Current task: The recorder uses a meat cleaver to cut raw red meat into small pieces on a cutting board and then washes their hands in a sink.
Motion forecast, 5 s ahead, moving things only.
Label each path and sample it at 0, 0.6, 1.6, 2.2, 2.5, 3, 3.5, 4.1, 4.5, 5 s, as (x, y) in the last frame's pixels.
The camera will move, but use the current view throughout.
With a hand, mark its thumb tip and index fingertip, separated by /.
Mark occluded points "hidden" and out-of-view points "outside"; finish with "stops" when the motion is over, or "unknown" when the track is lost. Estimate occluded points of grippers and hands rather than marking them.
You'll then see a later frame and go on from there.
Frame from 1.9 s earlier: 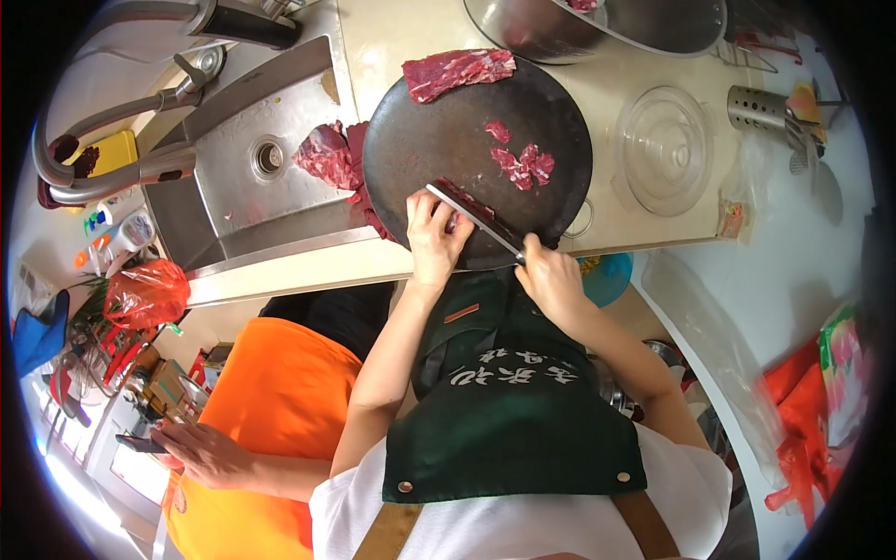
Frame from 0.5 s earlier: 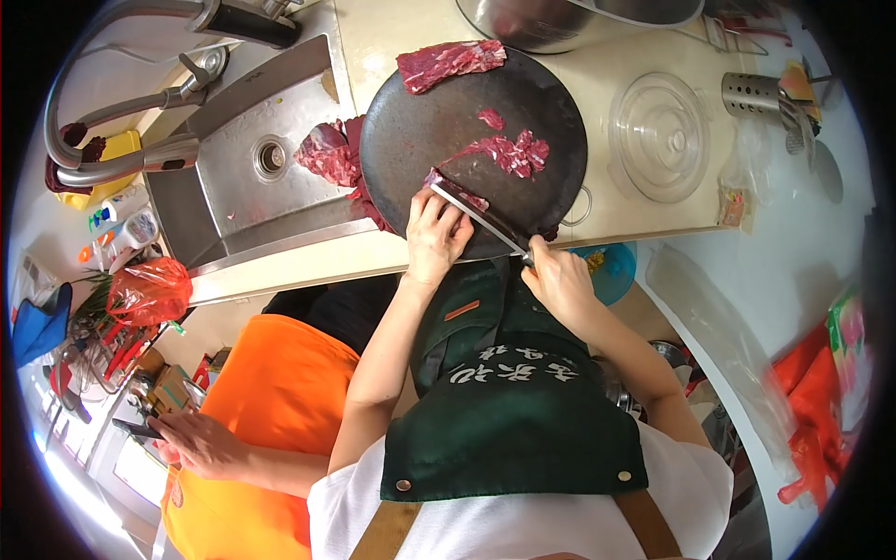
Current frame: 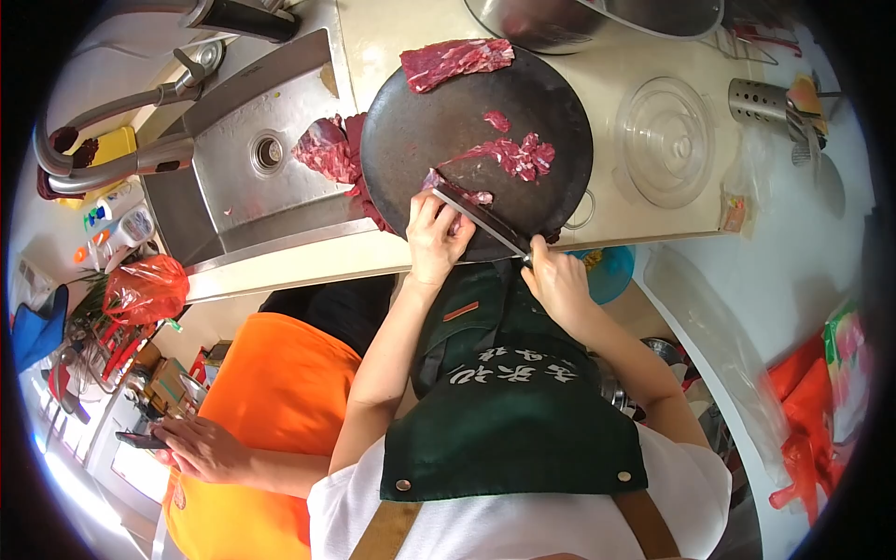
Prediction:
meat cleaver: (484, 220) (475, 166) (499, 160) (514, 181) (513, 186) (511, 186) (523, 129) (467, 168) (548, 138) (546, 146)
small slab of raw red meat: (452, 200) (448, 189) (437, 202) (433, 210) (433, 210) (433, 210) (433, 210) (433, 210) (433, 210) (454, 195)
left hand: (462, 216)/(464, 202) (466, 208)/(465, 198) (416, 182)/(408, 174) (491, 192)/(496, 179) (491, 189)/(496, 180) (489, 186)/(493, 174) (483, 188)/(486, 180) (482, 195)/(487, 183) (495, 160)/(497, 157) (468, 216)/(438, 192)
right hand: (519, 268)/(533, 251) (518, 218)/(527, 209) (547, 208)/(555, 199) (559, 231)/(571, 220) (561, 236)/(573, 222) (555, 230)/(567, 213) (551, 191)/(561, 182) (520, 215)/(533, 202) (569, 204)/(581, 196) (568, 208)/(579, 203)

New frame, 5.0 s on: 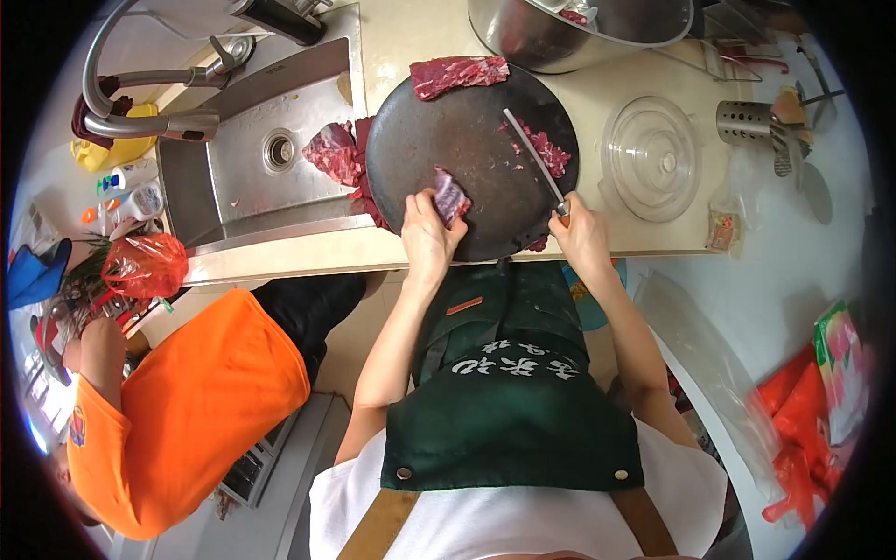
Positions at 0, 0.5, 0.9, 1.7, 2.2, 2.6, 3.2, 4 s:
meat cleaver: (536, 158) (490, 185) (474, 192) (467, 184) (452, 173) (461, 177) (466, 187) (469, 193)
small slab of raw red meat: (448, 197) (467, 187) (465, 194) (465, 191) (464, 190) (462, 193) (459, 198) (459, 204)
left hand: (460, 220)/(433, 194) (479, 208)/(474, 187) (473, 204)/(472, 187) (476, 200)/(473, 182) (476, 198)/(473, 179) (474, 197)/(469, 182) stops
right hand: (554, 216)/(565, 212) (525, 240)/(537, 230) (513, 252)/(526, 240) (503, 244)/(517, 227) (497, 226)/(510, 211) (501, 227)/(514, 212) (507, 245)/(521, 230) (507, 242)/(519, 224)

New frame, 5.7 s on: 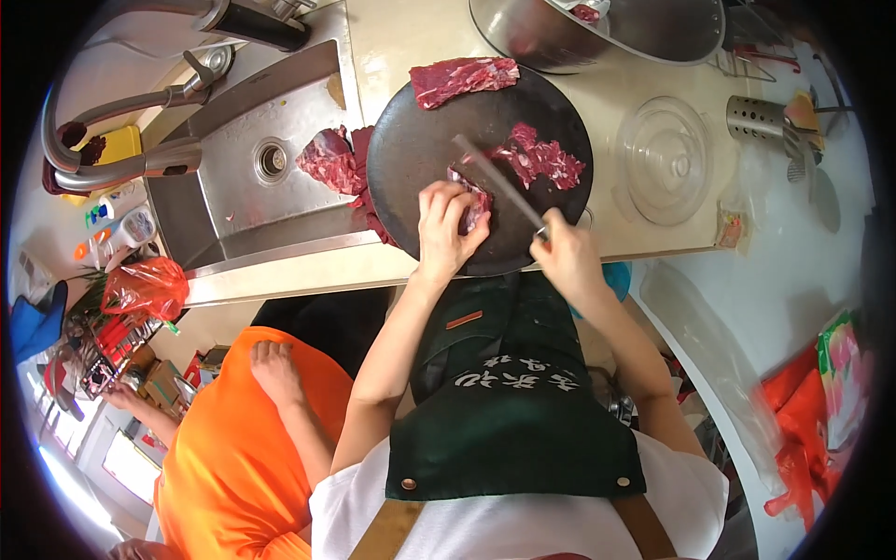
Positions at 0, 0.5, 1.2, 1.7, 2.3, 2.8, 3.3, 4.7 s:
meat cleaver: (501, 183) (500, 225) (454, 193) (485, 213) (468, 191) (477, 205) (446, 193) (504, 154)
small slab of raw red meat: (470, 203) (469, 212) (467, 215) (465, 215) (467, 211) (471, 221) (465, 221) (468, 212)
right hand: (537, 235)/(549, 224) (539, 274)/(551, 254) (508, 246)/(520, 227) (527, 260)/(540, 242) (518, 236)/(529, 220) (527, 257)/(539, 240) (505, 243)/(516, 225) (532, 217)/(539, 209)

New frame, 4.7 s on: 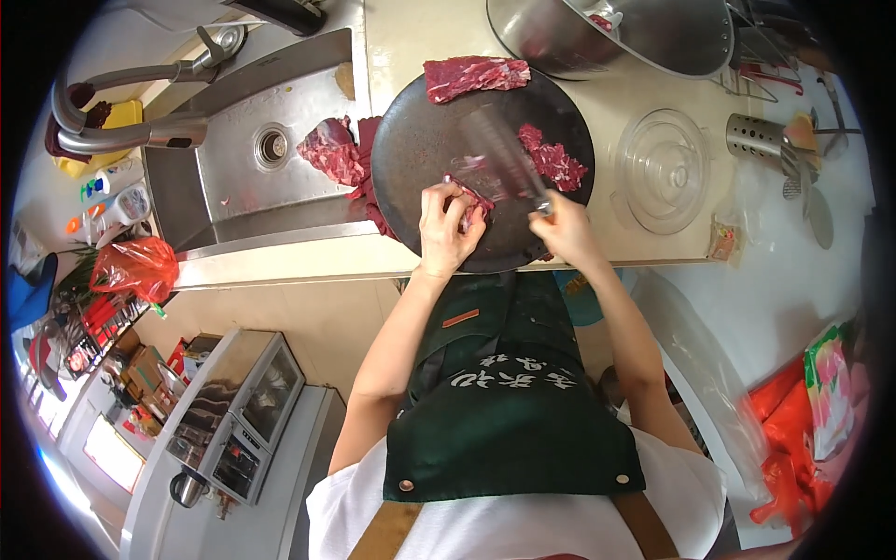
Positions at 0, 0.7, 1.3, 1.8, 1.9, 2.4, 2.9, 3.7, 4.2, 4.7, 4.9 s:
meat cleaver: (507, 154) (489, 222) (434, 189) (445, 194) (483, 215) (542, 148) (476, 219) (442, 199) (476, 218) (520, 146) (472, 207)
small slab of raw red meat: (468, 209) (464, 218) (460, 216) (460, 218) (462, 219) (461, 208) (458, 219) (456, 222) (458, 223) (461, 211) (460, 218)
right hand: (531, 218)/(538, 210) (527, 273)/(540, 255) (493, 239)/(504, 224) (502, 243)/(512, 230) (520, 259)/(531, 247) (552, 219)/(558, 218) (522, 273)/(534, 254) (497, 252)/(508, 235) (515, 260)/(527, 247) (531, 219)/(538, 212) (515, 258)/(527, 242)

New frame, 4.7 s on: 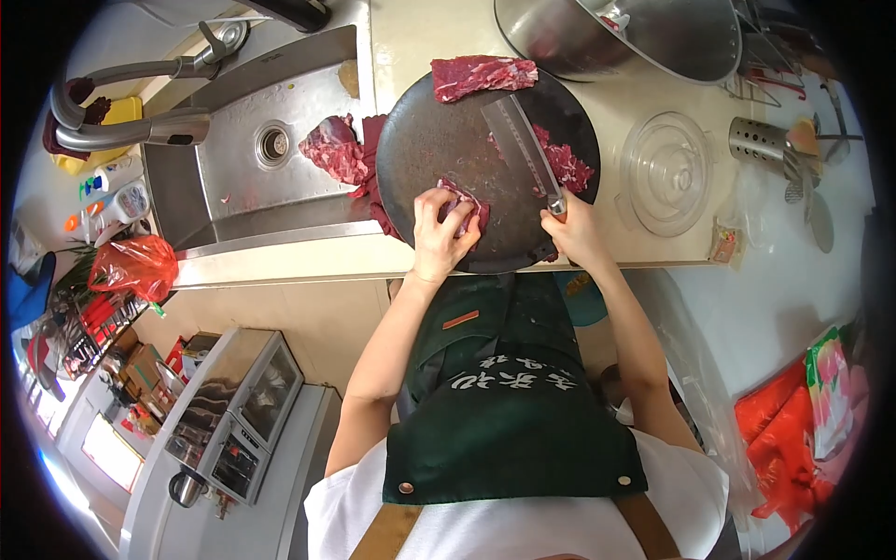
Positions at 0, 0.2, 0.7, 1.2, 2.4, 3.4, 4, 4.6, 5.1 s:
meat cleaver: (524, 147) (476, 208) (450, 205) (443, 194) (470, 210) (435, 197) (479, 220) (471, 209) (441, 207)
right hand: (535, 220)/(542, 213) (519, 259)/(531, 243) (502, 256)/(513, 236) (496, 245)/(508, 233) (516, 258)/(529, 245) (492, 246)/(502, 229) (515, 261)/(528, 248) (516, 260)/(528, 245) (500, 259)/(511, 241)

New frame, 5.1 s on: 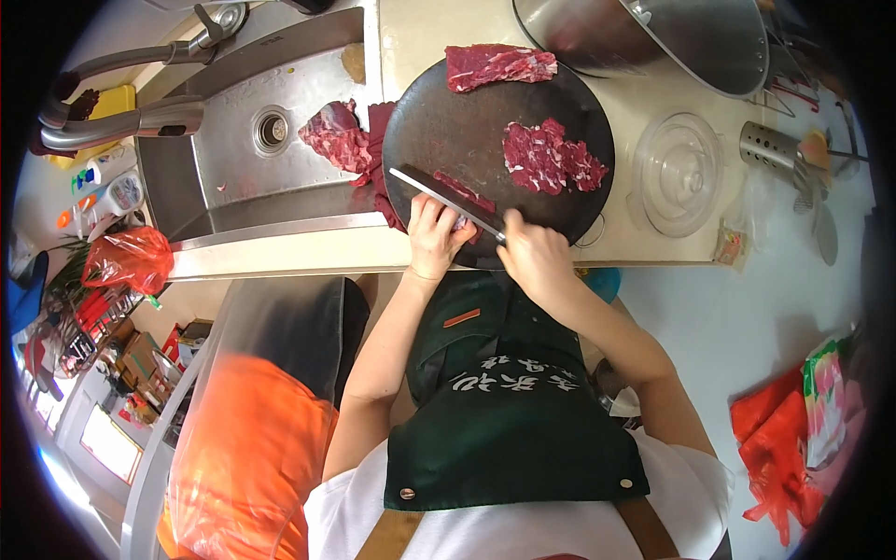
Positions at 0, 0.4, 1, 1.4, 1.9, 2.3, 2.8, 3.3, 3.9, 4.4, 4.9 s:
meat cleaver: (448, 200) (441, 192) (473, 212) (489, 147) (498, 224) (487, 193) (535, 153) (583, 188) (548, 207) (624, 207) (651, 208)
pile of chopped red meat: (552, 157) (552, 157) (552, 157) (552, 157) (552, 157) (552, 157) (552, 157) (560, 158) (490, 144) outside outside
left hand: (468, 219)/(460, 205) (470, 220)/(460, 207) (471, 221)/(461, 206) (470, 223)/(465, 203) (468, 222)/(465, 206) (465, 221)/(465, 204) (470, 218)/(471, 199) (573, 163)/(539, 121) (451, 127)/(471, 114) outside (456, 25)/(440, 18)
right hand: (507, 255)/(519, 238) (496, 237)/(508, 227) (512, 255)/(523, 238) (517, 216)/(526, 209) (535, 266)/(548, 254) (526, 243)/(537, 233) (549, 222)/(559, 219) (572, 245)/(576, 249) (565, 270)/(576, 262) (616, 274)/(626, 276) (640, 269)/(649, 274)

